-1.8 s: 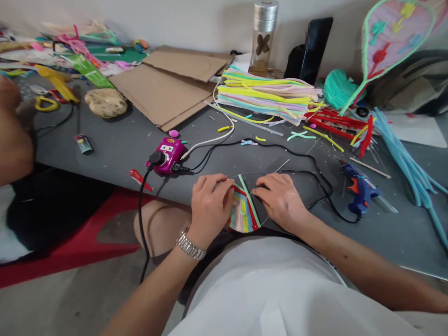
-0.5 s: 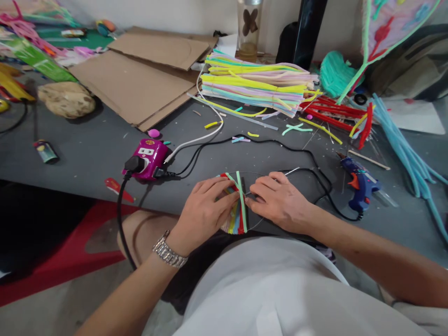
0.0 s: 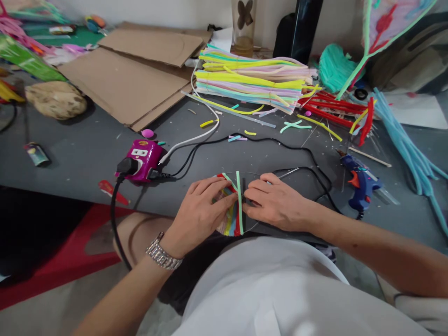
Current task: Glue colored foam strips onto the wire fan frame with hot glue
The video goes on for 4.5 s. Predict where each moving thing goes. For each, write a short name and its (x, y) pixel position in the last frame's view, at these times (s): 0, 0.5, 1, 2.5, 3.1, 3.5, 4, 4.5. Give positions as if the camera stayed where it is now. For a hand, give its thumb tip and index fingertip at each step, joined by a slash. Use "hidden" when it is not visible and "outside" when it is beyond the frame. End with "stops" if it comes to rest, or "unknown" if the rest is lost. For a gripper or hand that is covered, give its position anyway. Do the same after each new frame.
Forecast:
left hand: (225, 202)/(236, 197) (225, 202)/(237, 198) (225, 203)/(237, 199) (229, 206)/(237, 203) (215, 196)/(226, 189) (227, 217)/(227, 221) (148, 234)/(146, 239) (221, 180)/(224, 176)

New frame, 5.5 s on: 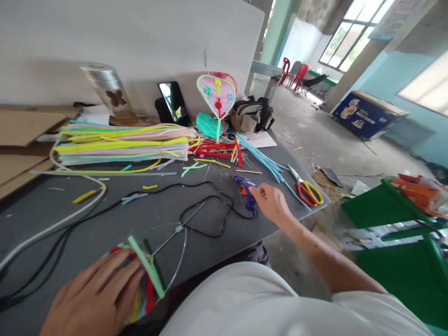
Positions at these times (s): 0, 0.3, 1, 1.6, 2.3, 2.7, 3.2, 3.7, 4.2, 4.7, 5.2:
blue hot glue gun: (246, 189) (248, 186) (175, 209) (162, 229) (162, 231) (162, 231) (160, 234) (172, 247) (167, 253) (162, 255) (161, 252)
wire fan frame with colored strips: hidden hidden (138, 277) (127, 278) (126, 279) (125, 280) (120, 283) (125, 278) (119, 280) (117, 283) (115, 284)
mint green strip: hidden hidden (147, 265) (142, 265) (140, 266) (141, 266) (139, 269) (150, 271) (146, 277) stops
right hand: (248, 188)/(252, 197) (241, 191)/(253, 198) (156, 227)/(166, 221) (138, 257)/(145, 253) (139, 258)/(145, 255) (139, 259)/(145, 255) (139, 262)/(142, 259) (177, 240)/(165, 230) (178, 236)/(174, 237) (169, 238)/(169, 236) (166, 235)/(169, 235)

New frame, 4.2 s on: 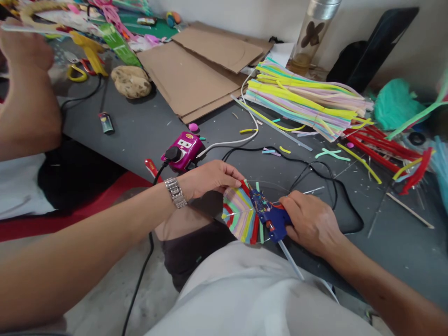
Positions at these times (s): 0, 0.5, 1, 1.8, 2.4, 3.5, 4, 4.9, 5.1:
blue hot glue gun: (272, 218) (270, 217) (270, 215) (271, 214) (291, 207) (329, 231) (305, 248) (290, 247) (289, 247)
mint green strip: (261, 230) (261, 231) (260, 230) (260, 229) (260, 213) (259, 216) (260, 216) (254, 219) (253, 219)
left hand: (246, 188)/(245, 185) (247, 188)/(244, 185) (245, 188)/(244, 185) (245, 188)/(243, 185) (243, 186)/(243, 186) (249, 211)/(255, 202) (263, 218)/(259, 209) (254, 219)/(251, 225) (255, 220)/(251, 225)
right hand: (287, 214)/(283, 212) (281, 210)/(282, 209) (281, 206)/(284, 209) (282, 207)/(286, 211) (284, 211)/(289, 203) (309, 238)/(312, 236) (297, 255)/(301, 245) (292, 243)/(294, 244) (291, 243)/(294, 245)

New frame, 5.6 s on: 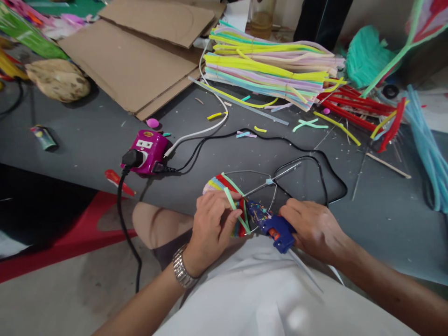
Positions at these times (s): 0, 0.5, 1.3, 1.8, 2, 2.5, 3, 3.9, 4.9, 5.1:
blue hot glue gun: (274, 229) (276, 228) (274, 230) (276, 230) (275, 231) (274, 231) (297, 209) (269, 194) (264, 184) (260, 187)
wire fan frame with colored strips: (234, 200) (233, 200) (234, 200) (234, 200) (234, 200) (234, 201) (233, 200) (231, 203) (229, 195) (226, 194)
mint green strip: (236, 209) (236, 210) (236, 210) (236, 210) (236, 210) (236, 211) (233, 212) (253, 208) (247, 202) (243, 200)
left hand: (237, 210)/(240, 209) (237, 210)/(237, 215) (237, 210)/(238, 212) (237, 211)/(238, 212) (237, 211)/(238, 211) (237, 210)/(237, 214) (236, 213)/(237, 212) (247, 228)/(246, 231) (247, 216)/(248, 217) (244, 217)/(246, 216)
right hand: (274, 226)/(288, 227) (276, 225)/(290, 229) (279, 222)/(288, 228) (280, 221)/(289, 229) (280, 223)/(289, 230) (278, 223)/(288, 229) (284, 226)/(297, 230) (258, 214)/(254, 206) (254, 200)/(256, 195) (253, 205)/(256, 197)

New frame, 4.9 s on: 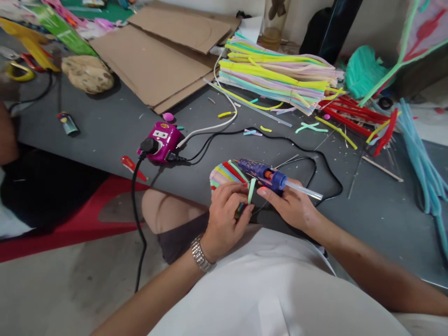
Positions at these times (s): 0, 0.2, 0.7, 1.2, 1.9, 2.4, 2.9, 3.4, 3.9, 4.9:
blue hot glue gun: (267, 176) (263, 180) (270, 178) (267, 177) (268, 175) (270, 172) (271, 163) (303, 173) (292, 209) (289, 207)
mint green strip: (251, 191) (248, 190) (244, 186) (242, 194) (252, 186) (225, 245) (226, 240) (230, 245) (233, 251) (233, 248)
left hand: (250, 204)/(251, 205) (248, 206)/(250, 204) (245, 206)/(248, 206) (244, 209)/(246, 210) (255, 213)/(250, 209) (244, 217)/(244, 220) (245, 214)/(249, 217) (246, 215)/(251, 220) stops
right hand: (258, 189)/(259, 187) (257, 194)/(259, 190) (261, 189)/(259, 184) (261, 188)/(259, 183) (261, 186)/(257, 176) (262, 183)/(258, 180) (263, 174)/(259, 172) (293, 189)/(283, 191) (290, 223)/(293, 235) (286, 221)/(285, 223)

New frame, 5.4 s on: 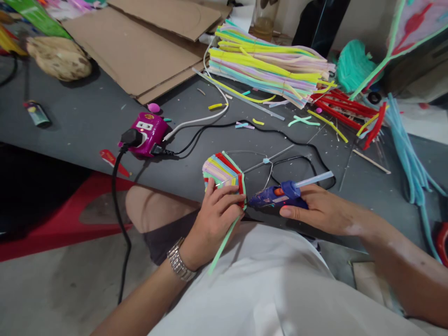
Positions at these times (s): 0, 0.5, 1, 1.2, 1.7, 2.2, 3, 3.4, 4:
blue hot glue gun: (281, 196) (284, 195) (281, 207) (280, 215) (281, 213) (276, 191) (327, 181) (387, 188) (373, 206)
mint green strip: (224, 244) (225, 243) (225, 244) (225, 244) (226, 245) (225, 243) (226, 221) (230, 199) (234, 194)
left hand: (237, 212)/(242, 217) (237, 213)/(242, 217) (238, 212)/(241, 218) (237, 212)/(242, 218) (238, 213)/(242, 218) (238, 212)/(241, 217) (239, 207)/(244, 208) (239, 206)/(244, 204) (243, 205)/(243, 204)
right hand: (278, 211)/(280, 214) (281, 211)/(283, 214) (279, 221)/(281, 222) (278, 230)/(293, 229) (278, 227)/(292, 227) (276, 206)/(279, 208) (321, 195)/(312, 194) (383, 192)/(360, 191) (399, 211)/(387, 216)

